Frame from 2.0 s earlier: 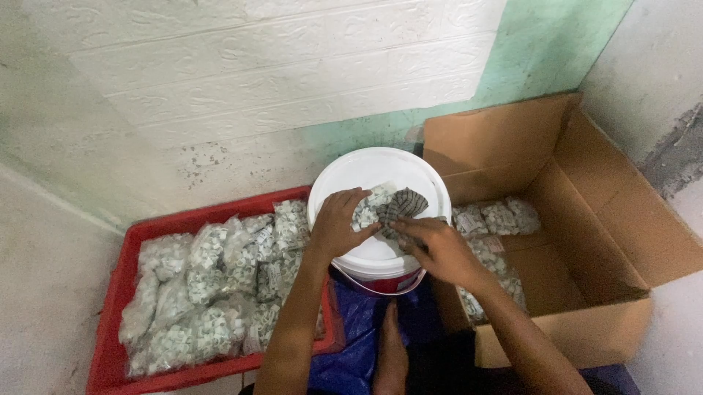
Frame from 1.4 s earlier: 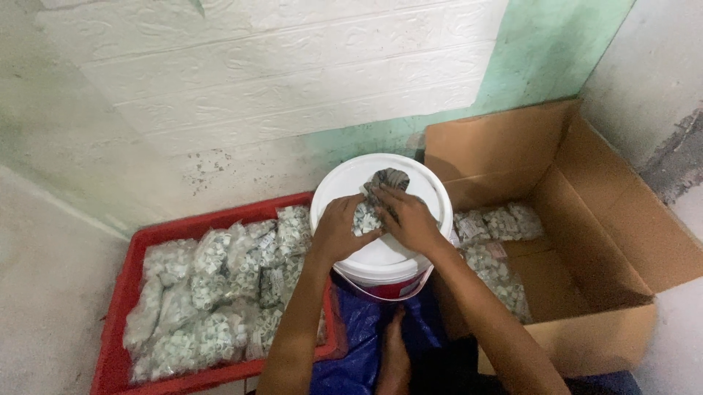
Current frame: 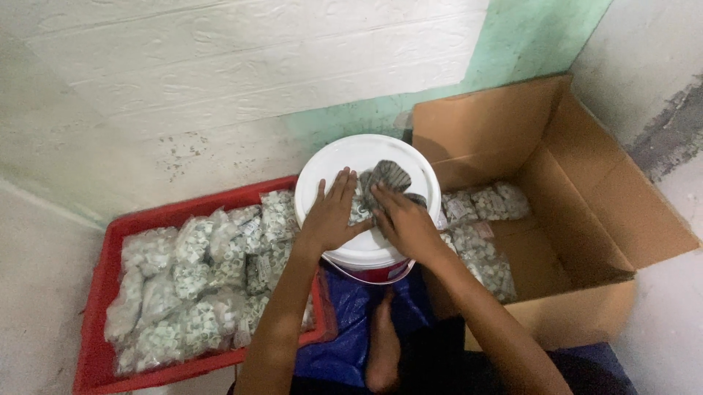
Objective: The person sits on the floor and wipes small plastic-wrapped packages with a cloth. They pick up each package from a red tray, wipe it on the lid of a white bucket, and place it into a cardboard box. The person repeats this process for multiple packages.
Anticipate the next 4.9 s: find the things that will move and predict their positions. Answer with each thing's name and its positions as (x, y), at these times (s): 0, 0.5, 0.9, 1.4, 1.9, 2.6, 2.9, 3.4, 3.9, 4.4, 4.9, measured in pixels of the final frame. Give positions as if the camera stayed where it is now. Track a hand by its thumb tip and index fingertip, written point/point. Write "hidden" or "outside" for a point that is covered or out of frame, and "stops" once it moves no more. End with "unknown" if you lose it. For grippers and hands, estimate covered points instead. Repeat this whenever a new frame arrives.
gray striped cloth: (388, 184) (378, 158) (387, 189) (380, 157) (394, 212) (374, 203) (391, 188) (372, 206) (391, 179) (382, 169) (403, 204)
left hand: (379, 219)/(356, 174) (382, 219)/(357, 174) (374, 222)/(354, 175) (378, 221)/(353, 176) (376, 222)/(352, 177) (358, 226)/(352, 174) (374, 222)/(353, 176) (359, 225)/(358, 171) (372, 216)/(352, 200) (379, 215)/(361, 181) (379, 215)/(362, 181)
right hand: (373, 209)/(369, 190) (374, 161)/(370, 146) (377, 224)/(365, 199) (375, 166)/(373, 147) (397, 229)/(391, 213) (366, 234)/(359, 204) (390, 170)/(402, 161) (364, 249)/(356, 219) (386, 192)/(384, 176) (366, 178)/(379, 170) (392, 195)/(401, 184)

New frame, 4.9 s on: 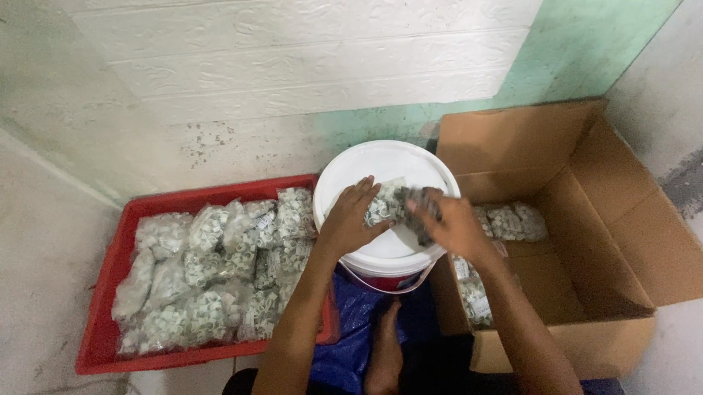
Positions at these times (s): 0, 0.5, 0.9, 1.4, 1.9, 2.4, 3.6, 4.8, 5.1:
clear bag of white plastic clips: (384, 204) (376, 208) (384, 203) (385, 203) (384, 206) (382, 215) (378, 207) (359, 205) (370, 199)
gray striped cloth: (420, 213) (388, 196) (414, 198) (407, 221) (416, 199) (388, 191) (396, 220) (403, 208) (407, 229)
left hand: (394, 221)/(380, 186) (393, 223)/(378, 185) (395, 223)/(380, 183) (386, 224)/(381, 183) (382, 213)/(380, 205) (379, 204)/(371, 176) (370, 204)/(371, 181) (348, 192)/(333, 177) (357, 185)/(340, 166)
right hand: (410, 203)/(418, 193) (381, 209)/(390, 187) (418, 181)/(421, 183) (392, 242)/(394, 211) (409, 195)/(414, 179) (378, 177)/(388, 176) (377, 238)/(376, 208) (396, 175)/(397, 178) (386, 194)/(386, 180)

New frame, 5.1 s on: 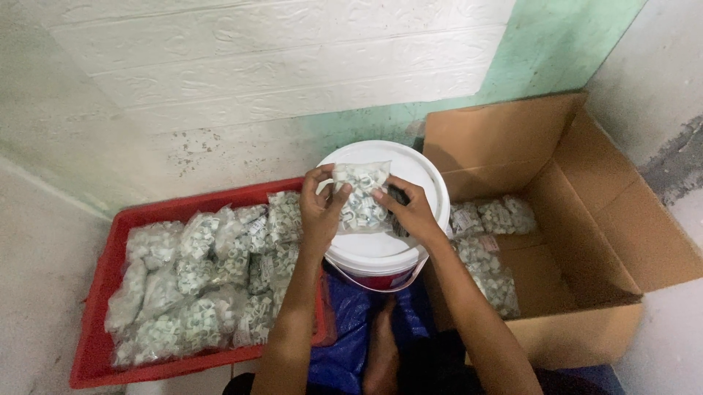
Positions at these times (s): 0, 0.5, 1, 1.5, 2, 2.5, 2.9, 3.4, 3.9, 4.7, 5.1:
clear bag of white plastic clips: (361, 197) (358, 210) (361, 207) (362, 200) (354, 185) (355, 188) (355, 195) (360, 212) (365, 216) (352, 193) (356, 188)
left hand: (347, 184)/(330, 166) (352, 192)/(345, 188) (363, 195)/(356, 186) (349, 189)/(348, 183) (356, 197)/(341, 175) (362, 209)/(342, 181) (363, 208)/(344, 178) (359, 205)/(348, 187) (369, 215)/(349, 183) (356, 196)/(348, 183) (367, 210)/(352, 182)
right hand: (377, 191)/(377, 178) (366, 198)/(368, 197) (378, 194)/(375, 198) (377, 193)/(378, 203) (369, 208)/(367, 200) (372, 197)/(373, 196) (370, 198)/(370, 190) (369, 202)/(377, 204) (379, 193)/(385, 201) (368, 206)/(373, 199) (370, 200)/(373, 199)

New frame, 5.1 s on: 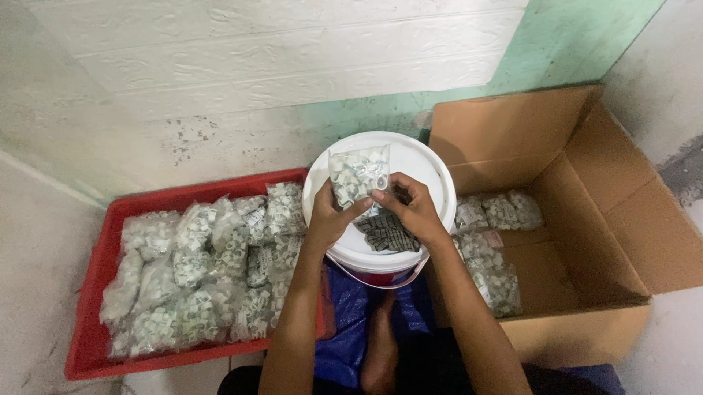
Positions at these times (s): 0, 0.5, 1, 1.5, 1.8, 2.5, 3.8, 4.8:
clear bag of white plastic clips: (359, 178) (362, 179) (353, 172) (356, 176) (363, 185) (364, 196) (371, 188) (357, 173)
left hand: (370, 200)/(355, 171) (367, 196)/(355, 167) (367, 200)/(348, 171) (357, 190)/(349, 169) (363, 197)/(354, 173) (340, 178)/(348, 167) (370, 196)/(366, 182) (368, 196)/(353, 181)

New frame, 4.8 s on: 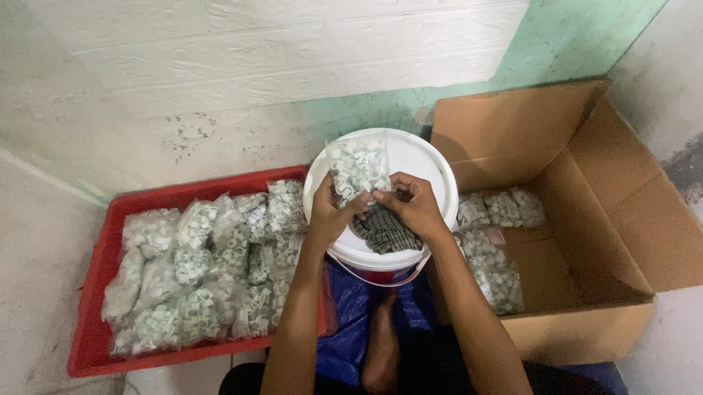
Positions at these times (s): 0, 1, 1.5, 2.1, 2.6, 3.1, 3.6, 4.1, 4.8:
clear bag of white plastic clips: (358, 170) (361, 182) (362, 200) (369, 206) (366, 199) (356, 168) (357, 164) (360, 192) (367, 201)
left hand: (369, 192)/(355, 177) (368, 196)/(345, 167) (349, 180)/(352, 176) (337, 176)/(343, 195) (336, 172)/(351, 187) (355, 185)/(350, 171) (366, 196)/(354, 170) (354, 182)/(356, 179) (369, 186)/(363, 186)
right hand: (373, 190)/(380, 190) (376, 187)/(377, 185) (382, 182)/(382, 198) (388, 179)/(387, 192) (374, 191)/(383, 197) (372, 189)/(376, 183) (375, 190)/(376, 184) (377, 187)/(385, 203) (377, 181)/(388, 195)

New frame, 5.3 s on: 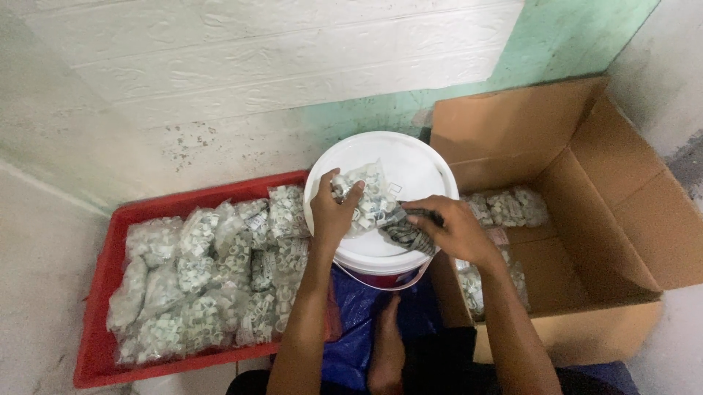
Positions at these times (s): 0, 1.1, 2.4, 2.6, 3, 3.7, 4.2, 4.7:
clear bag of white plastic clips: (366, 197) (358, 211) (357, 216) (362, 217) (362, 203) (368, 197) (366, 199) (360, 199)
gray striped cloth: (410, 230) (367, 181) (380, 198) (373, 183) (382, 215) (419, 206) (387, 194) (387, 210)
left hand: (359, 181)/(335, 169) (372, 222)/(353, 182) (369, 235)/(354, 182) (382, 237)/(356, 186) (373, 234)/(355, 179) (352, 217)/(362, 190) (361, 207)/(363, 194) (358, 201)/(356, 182)
right hand: (412, 216)/(404, 205) (364, 202)/(362, 179) (366, 204)/(359, 185) (355, 176)/(353, 167) (374, 230)/(368, 212) (429, 187)/(419, 188) (392, 176)/(389, 160) (376, 226)/(370, 205)

